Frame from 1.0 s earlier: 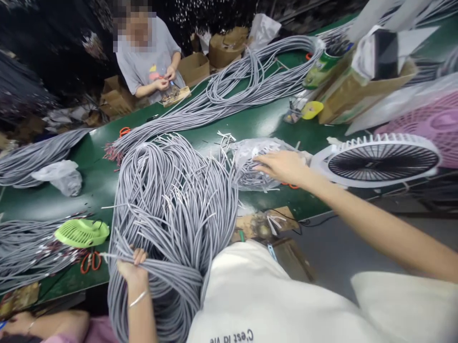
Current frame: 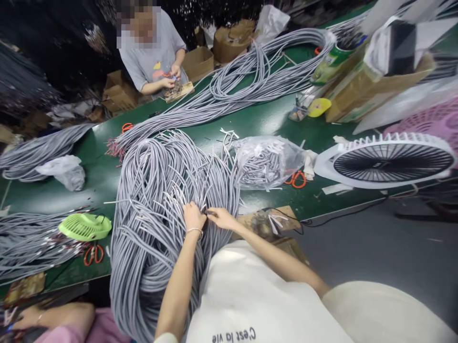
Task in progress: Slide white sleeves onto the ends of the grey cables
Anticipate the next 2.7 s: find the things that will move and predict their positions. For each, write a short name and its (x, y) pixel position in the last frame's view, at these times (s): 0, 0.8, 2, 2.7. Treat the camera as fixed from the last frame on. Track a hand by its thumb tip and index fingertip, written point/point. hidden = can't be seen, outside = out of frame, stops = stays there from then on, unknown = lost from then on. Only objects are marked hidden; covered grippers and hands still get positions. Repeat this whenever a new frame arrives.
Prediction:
bunch of grey cables: (195, 210) (195, 205) (184, 223) (187, 209)
left hand: (199, 214)/(195, 209) (207, 205)/(201, 220) (202, 235)/(199, 233) (205, 218)/(196, 218)
right hand: (209, 216)/(203, 214) (202, 192)/(203, 186) (278, 173)/(271, 173) (195, 182)/(200, 178)

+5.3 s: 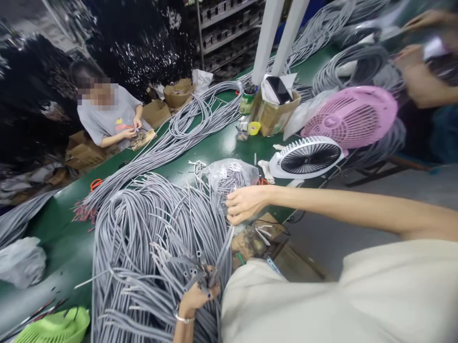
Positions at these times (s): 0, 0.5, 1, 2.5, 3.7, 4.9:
bunch of grey cables: (200, 276) (190, 254) (193, 246) (188, 257) (195, 253) (201, 252)
left hand: (222, 286)/(211, 283) (211, 266)/(204, 266) (206, 248)/(209, 247) (208, 258)/(203, 264) (211, 254)/(206, 256) (218, 256)/(215, 265)
right hand: (231, 218)/(231, 219) (253, 155)/(244, 155) (194, 232)/(196, 233) (236, 171)/(245, 171) (229, 190)/(233, 193) (224, 225)/(231, 229)

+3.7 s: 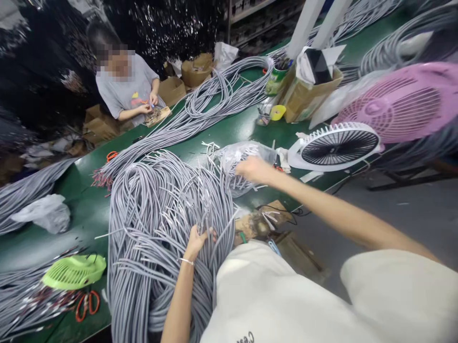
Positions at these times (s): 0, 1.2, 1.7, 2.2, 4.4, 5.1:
bunch of grey cables: (202, 225) (207, 225) (222, 238) (202, 222) (189, 239) (201, 227)
left hand: (217, 227)/(212, 229) (223, 230)/(219, 238) (231, 246)/(228, 247) (212, 229)/(208, 224) (205, 242)/(204, 246) (209, 224)/(214, 231)
right hand: (242, 172)/(245, 175) (233, 202)/(239, 207) (239, 209)/(250, 198) (281, 129)/(292, 122) unknown

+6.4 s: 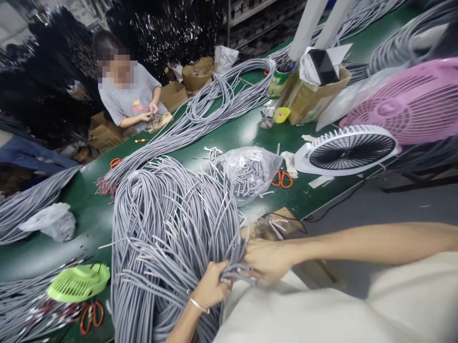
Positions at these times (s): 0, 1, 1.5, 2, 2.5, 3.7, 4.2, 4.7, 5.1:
bunch of grey cables: (229, 269) (208, 253) (214, 249) (228, 278) (199, 258) (229, 282) (228, 292) (204, 255) (207, 250)
left hand: (229, 280)/(231, 283) (214, 251)/(214, 267) (225, 249)/(221, 263) (239, 284)/(231, 295) (210, 263)/(209, 281) (237, 286)/(229, 295) (238, 299)/(230, 305) (207, 253)/(211, 267) (213, 251)/(217, 267)
right hand: (248, 275)/(249, 275) (244, 183)/(243, 177) (217, 250)/(219, 245) unknown

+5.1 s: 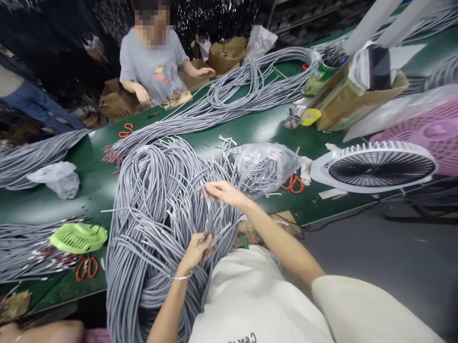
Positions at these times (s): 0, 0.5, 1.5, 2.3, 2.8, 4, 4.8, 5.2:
bunch of grey cables: (206, 232) (205, 221) (192, 229) (174, 227) (175, 220) (201, 280) (175, 218) (173, 216)
left hand: (213, 234)/(212, 249) (215, 218)/(215, 224) (196, 237)/(200, 235) (159, 232)/(178, 224) (189, 218)/(174, 215) (220, 282)/(225, 281) (187, 212)/(188, 214) (184, 211)/(183, 206)
right hand: (204, 186)/(200, 196) (206, 182)/(201, 192) (280, 158)/(268, 166) (197, 197)/(195, 198) (187, 184)/(187, 184) (254, 249)/(251, 253) (189, 193)/(184, 192) (192, 192)/(194, 195)

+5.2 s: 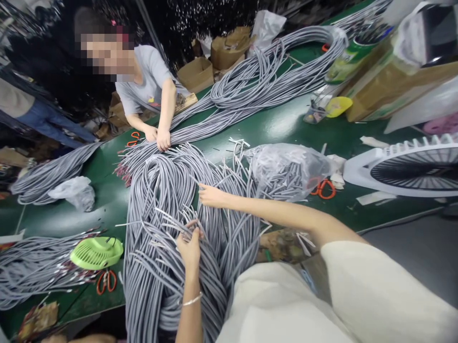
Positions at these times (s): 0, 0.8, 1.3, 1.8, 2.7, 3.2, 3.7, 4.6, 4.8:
bunch of grey cables: (186, 232) (215, 230) (224, 272) (214, 243) (223, 246) (233, 279) (193, 243) (206, 240) (216, 246)
left hand: (198, 226)/(196, 220) (227, 224)/(226, 223) (241, 279)/(236, 268) (224, 240)/(228, 246) (237, 247)/(234, 254) (255, 282)/(247, 283) (203, 239)/(206, 239) (222, 236)/(221, 234) (235, 245)/(234, 245)
right hand: (204, 202)/(206, 205) (255, 212)/(258, 218) (312, 250)/(308, 268) (294, 173)/(304, 171) (234, 213)/(225, 207) (283, 255)/(281, 261) (296, 175)/(294, 180) (225, 225)/(228, 222) (249, 243)/(255, 247)

